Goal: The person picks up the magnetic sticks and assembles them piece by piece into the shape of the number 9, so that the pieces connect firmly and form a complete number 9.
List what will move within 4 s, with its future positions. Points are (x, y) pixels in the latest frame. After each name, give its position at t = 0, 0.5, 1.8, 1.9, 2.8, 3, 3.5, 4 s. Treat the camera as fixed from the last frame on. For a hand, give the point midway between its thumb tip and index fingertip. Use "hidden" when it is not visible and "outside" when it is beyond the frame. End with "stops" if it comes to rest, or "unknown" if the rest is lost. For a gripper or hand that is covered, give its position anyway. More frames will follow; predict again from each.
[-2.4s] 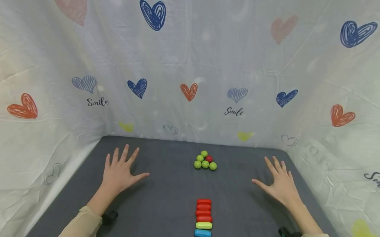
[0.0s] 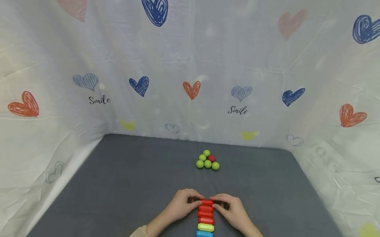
red magnetic stick: (207, 203) (206, 202) (204, 182) stops
left hand: (203, 202) (202, 202) (200, 182) stops
right hand: (209, 203) (209, 204) (206, 183) (207, 183) (210, 180) (215, 173) (215, 165) (213, 166)

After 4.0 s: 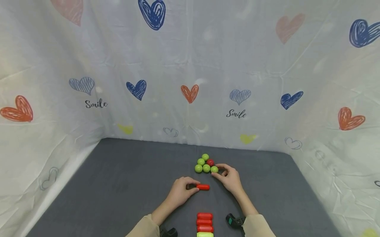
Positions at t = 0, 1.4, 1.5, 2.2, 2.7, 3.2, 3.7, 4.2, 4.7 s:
green magnetic ball: (214, 170) (215, 184) stops
right hand: (212, 170) (212, 185) stops

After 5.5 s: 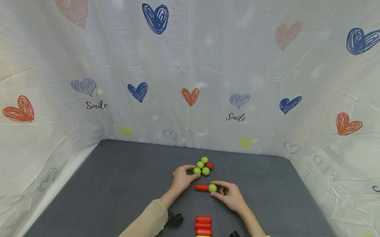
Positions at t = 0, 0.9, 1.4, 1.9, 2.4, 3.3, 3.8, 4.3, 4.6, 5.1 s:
green magnetic ball: (197, 171) (190, 181) (191, 183) stops
left hand: (197, 172) (190, 182) (191, 184) (192, 185) (192, 186) (191, 184) (193, 179) (205, 204) (205, 220) (204, 221)

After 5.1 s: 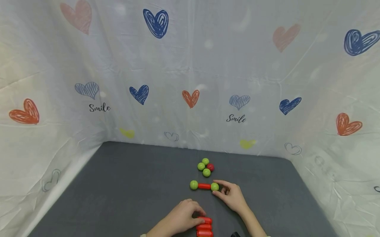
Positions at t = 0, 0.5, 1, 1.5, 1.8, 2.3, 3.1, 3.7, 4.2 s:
red magnetic stick: (204, 221) (205, 220) (201, 211) (184, 189) (183, 190) (184, 189) (190, 193) (191, 195) (192, 196)
left hand: (204, 222) (204, 223) (202, 214) (183, 193) (183, 193) (184, 192) (190, 191) (192, 191) (194, 191)

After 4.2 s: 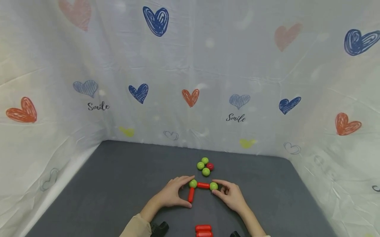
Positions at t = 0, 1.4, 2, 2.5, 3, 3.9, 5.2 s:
right hand: (211, 187) (213, 181) (207, 207) (205, 224) (205, 225) (206, 215) (205, 173)

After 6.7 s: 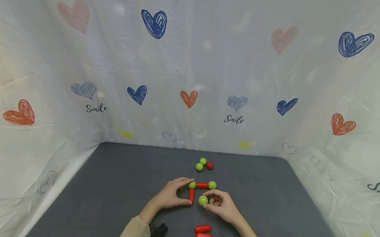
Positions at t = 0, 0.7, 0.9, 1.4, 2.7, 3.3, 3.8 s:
green magnetic ball: (203, 201) (200, 210) (199, 211) (195, 210) (192, 206) stops
right hand: (202, 201) (199, 210) (197, 211) (194, 211) (192, 207) (195, 204) (205, 216)

